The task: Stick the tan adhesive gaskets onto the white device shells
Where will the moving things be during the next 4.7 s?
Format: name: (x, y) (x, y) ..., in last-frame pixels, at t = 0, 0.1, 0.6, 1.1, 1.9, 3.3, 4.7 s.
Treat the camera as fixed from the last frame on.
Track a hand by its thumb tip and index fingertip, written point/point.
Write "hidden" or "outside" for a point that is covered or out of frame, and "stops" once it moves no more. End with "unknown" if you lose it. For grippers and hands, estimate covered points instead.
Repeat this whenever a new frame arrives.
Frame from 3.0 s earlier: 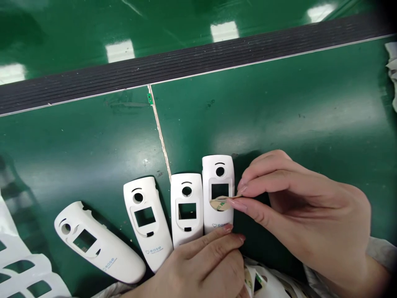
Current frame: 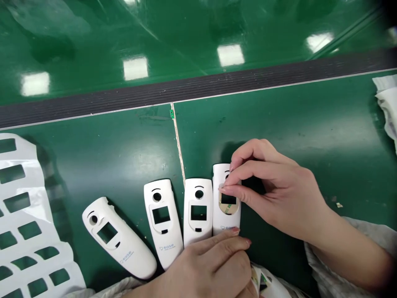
left hand: (257, 275)/(243, 287) (256, 272)/(244, 286) (260, 269)/(249, 270) (257, 265)/(245, 270) (257, 272)/(245, 277) (260, 269)/(250, 267) (258, 276)/(246, 278)
right hand: (226, 182)/(229, 190) (227, 182)/(230, 189) (226, 181)/(229, 189) (225, 177)/(230, 184) (240, 182)/(245, 191) (244, 178)/(240, 180) (233, 207)/(226, 187)

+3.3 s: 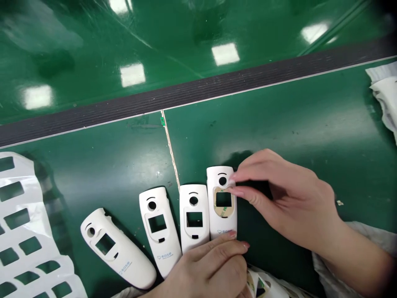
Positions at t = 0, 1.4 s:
left hand: (255, 278)/(249, 274) (255, 284)/(246, 286)
right hand: (238, 182)/(233, 185) (229, 212)/(220, 193)

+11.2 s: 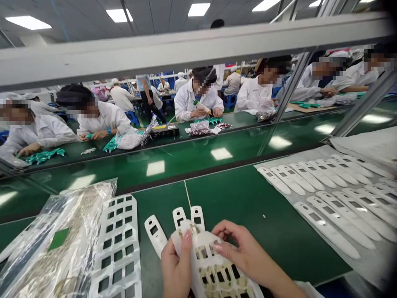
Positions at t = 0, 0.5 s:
left hand: (191, 231)/(194, 241) (201, 245)/(203, 244)
right hand: (213, 241)/(214, 240) (222, 243)/(222, 230)

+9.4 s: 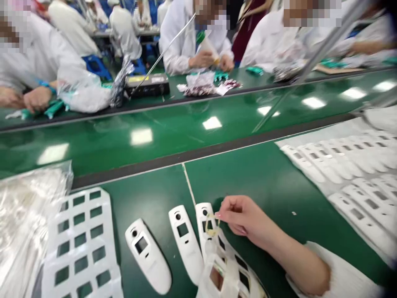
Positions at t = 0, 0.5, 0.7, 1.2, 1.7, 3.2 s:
right hand: (215, 215)/(225, 219) (211, 214)/(222, 222) (208, 216)/(220, 224) (208, 221)/(220, 225) (207, 222)/(219, 226) (206, 222)/(217, 226)

